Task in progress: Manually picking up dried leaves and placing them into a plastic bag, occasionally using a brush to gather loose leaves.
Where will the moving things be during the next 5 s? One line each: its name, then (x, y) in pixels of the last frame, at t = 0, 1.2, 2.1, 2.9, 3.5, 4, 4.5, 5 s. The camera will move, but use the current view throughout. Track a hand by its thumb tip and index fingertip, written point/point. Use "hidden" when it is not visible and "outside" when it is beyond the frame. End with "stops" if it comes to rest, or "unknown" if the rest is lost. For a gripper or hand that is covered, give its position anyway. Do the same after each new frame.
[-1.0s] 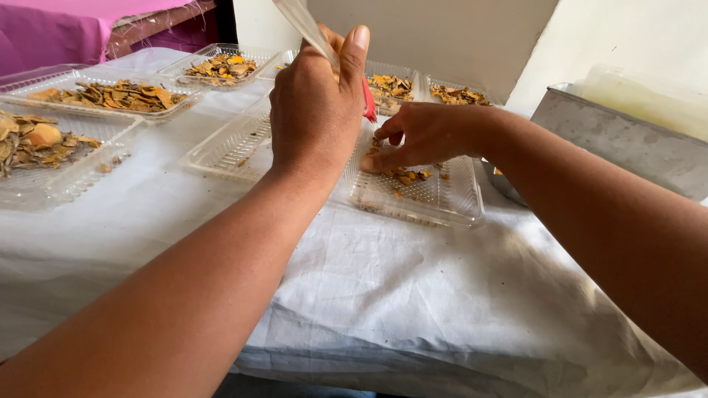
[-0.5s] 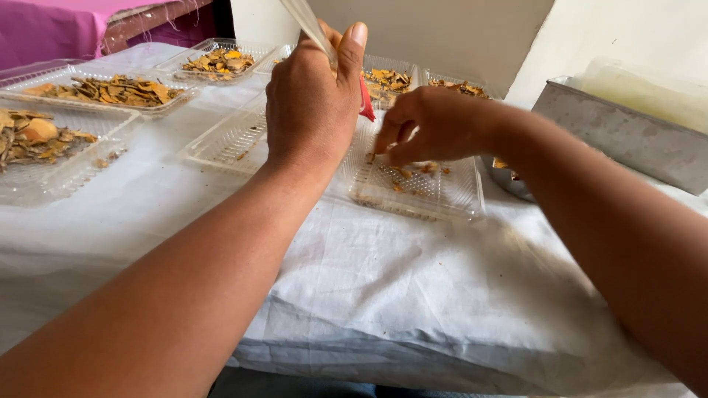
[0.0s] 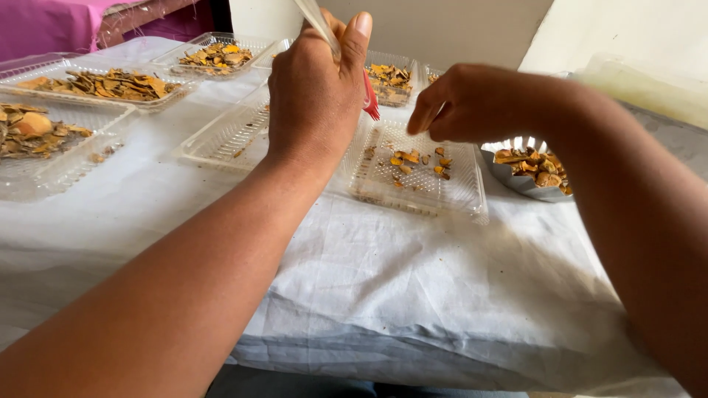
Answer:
red silicone brush with clear handle: (338, 55) (340, 61) (337, 59) (337, 57) (330, 30) (344, 38) (344, 40) (347, 49)
dried orange-brown leaf piece: hidden (442, 160) (442, 160) (442, 160) (442, 160) (442, 160) (442, 160) (438, 117)
left hand: (360, 15)/(349, 52) (365, 25)/(353, 64) (361, 22)/(347, 54) (362, 21)/(349, 54) outside/(369, 48) outside/(358, 51) (372, 1)/(353, 57) (373, 14)/(347, 70)
right hand: (444, 134)/(413, 142) (417, 133)/(387, 129) (387, 167)/(382, 163) (407, 162)/(387, 159) (440, 62)/(431, 62) (569, 87)/(565, 79) (450, 130)/(462, 127) (446, 169)/(470, 167)

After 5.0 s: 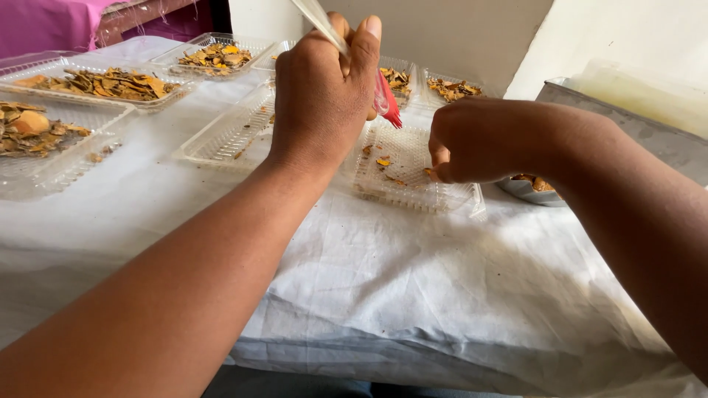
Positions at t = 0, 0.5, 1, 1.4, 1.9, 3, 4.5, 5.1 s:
red silicone brush with clear handle: (347, 53) (329, 29) (343, 42) (350, 45) (339, 46) (333, 42) (316, 19) (291, 9)
dried orange-brown leaf piece: (437, 121) (434, 80) (445, 56) hidden hidden hidden hidden hidden
left hand: (374, 19)/(348, 73) outside/(354, 58) (372, 8)/(359, 63) (373, 6)/(355, 63) (367, 8)/(349, 63) (361, 6)/(347, 63) outside/(312, 56) outside/(295, 54)
right hand: (444, 173)/(468, 171) (435, 81)/(435, 85) (456, 57)/(449, 60) (534, 119)/(554, 128) (434, 162)/(415, 175) (407, 171)/(391, 180) (463, 111)/(449, 106) (347, 124)/(349, 130)

